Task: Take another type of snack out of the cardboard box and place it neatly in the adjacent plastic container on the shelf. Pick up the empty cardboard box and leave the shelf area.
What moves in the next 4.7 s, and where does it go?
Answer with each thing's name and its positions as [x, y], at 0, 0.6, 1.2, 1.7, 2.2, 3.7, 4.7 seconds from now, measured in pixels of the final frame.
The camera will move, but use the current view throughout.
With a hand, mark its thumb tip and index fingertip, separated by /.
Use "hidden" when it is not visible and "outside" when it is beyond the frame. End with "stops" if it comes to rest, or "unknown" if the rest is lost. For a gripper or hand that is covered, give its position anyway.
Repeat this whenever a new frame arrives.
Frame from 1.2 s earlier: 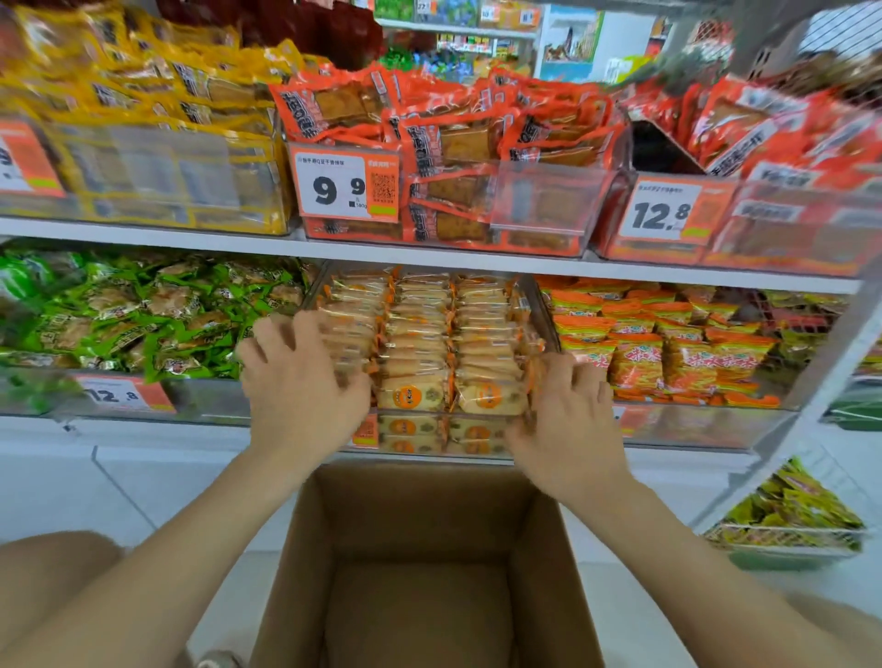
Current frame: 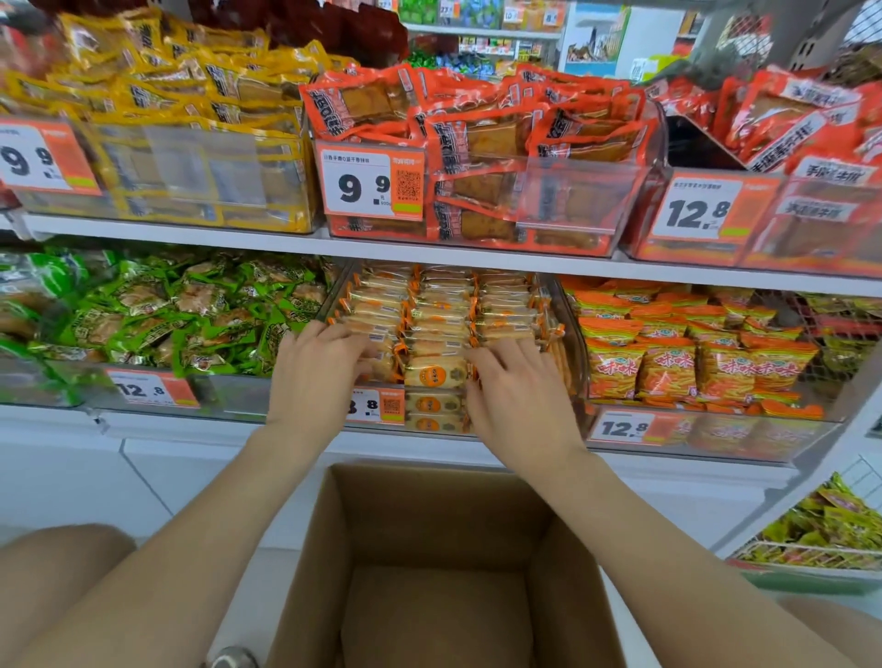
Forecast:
brown cardboard box: [441, 585] [441, 585] [441, 585] [441, 585] [441, 585] outside hidden
left hand: [362, 365]/[367, 358] [368, 346]/[373, 354] [340, 367]/[363, 343] [469, 407]/[476, 345] [469, 427]/[477, 393] outside unknown
right hand: [479, 383]/[476, 359] [450, 373]/[447, 354] [459, 380]/[449, 365] [509, 389]/[531, 354] [539, 404]/[538, 395] outside unknown

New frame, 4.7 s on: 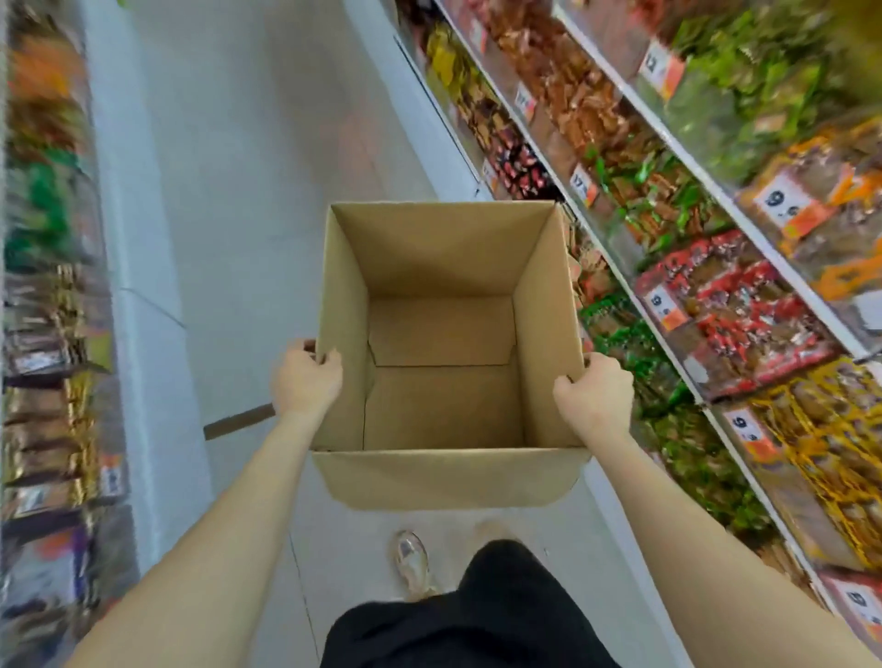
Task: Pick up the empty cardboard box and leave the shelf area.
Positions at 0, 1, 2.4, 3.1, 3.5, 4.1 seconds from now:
brown cardboard box: [446, 351] [223, 41] outside outside outside outside
left hand: [330, 352]/[323, 357] [119, 18]/[118, 29] outside outside outside outside
right hand: [570, 383]/[578, 390] [290, 12]/[289, 10] outside outside outside outside

